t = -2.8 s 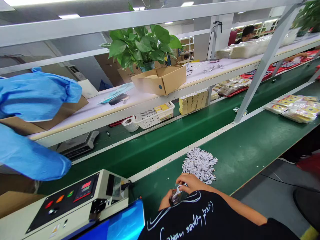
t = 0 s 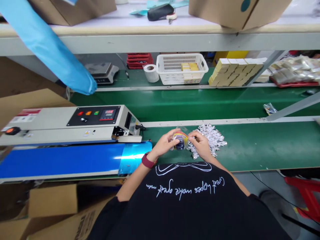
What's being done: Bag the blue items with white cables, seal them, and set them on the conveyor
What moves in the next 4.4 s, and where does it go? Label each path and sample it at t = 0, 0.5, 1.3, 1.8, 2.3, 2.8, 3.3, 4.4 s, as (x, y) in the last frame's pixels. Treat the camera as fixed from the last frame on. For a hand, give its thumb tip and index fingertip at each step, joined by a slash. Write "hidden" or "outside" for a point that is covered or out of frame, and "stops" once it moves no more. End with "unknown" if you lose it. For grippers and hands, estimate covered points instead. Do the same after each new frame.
clear plastic bag with blue item and yellow card: (181, 139) (147, 156) (138, 158) (138, 160) (134, 160) (132, 159) (125, 154) (67, 158)
left hand: (181, 141)/(182, 132) (135, 153)/(139, 156) (134, 154)/(137, 151) (132, 153)/(135, 152) (127, 156)/(131, 155) (124, 156)/(124, 165) (120, 146)/(120, 151) (56, 152)/(51, 161)
right hand: (189, 137)/(189, 139) (158, 152)/(158, 154) (145, 153)/(148, 156) (147, 154)/(146, 155) (140, 154)/(144, 156) (139, 154)/(142, 157) (131, 147)/(135, 151) (122, 158)/(127, 159)

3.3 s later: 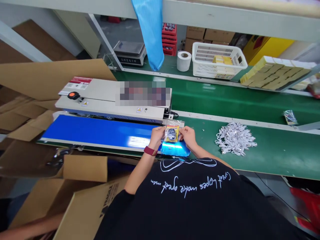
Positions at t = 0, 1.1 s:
clear plastic bag with blue item and yellow card: (171, 133) (117, 128)
left hand: (168, 126)/(166, 130) (109, 120)/(105, 127)
right hand: (179, 128)/(181, 132) (174, 136)/(176, 139)

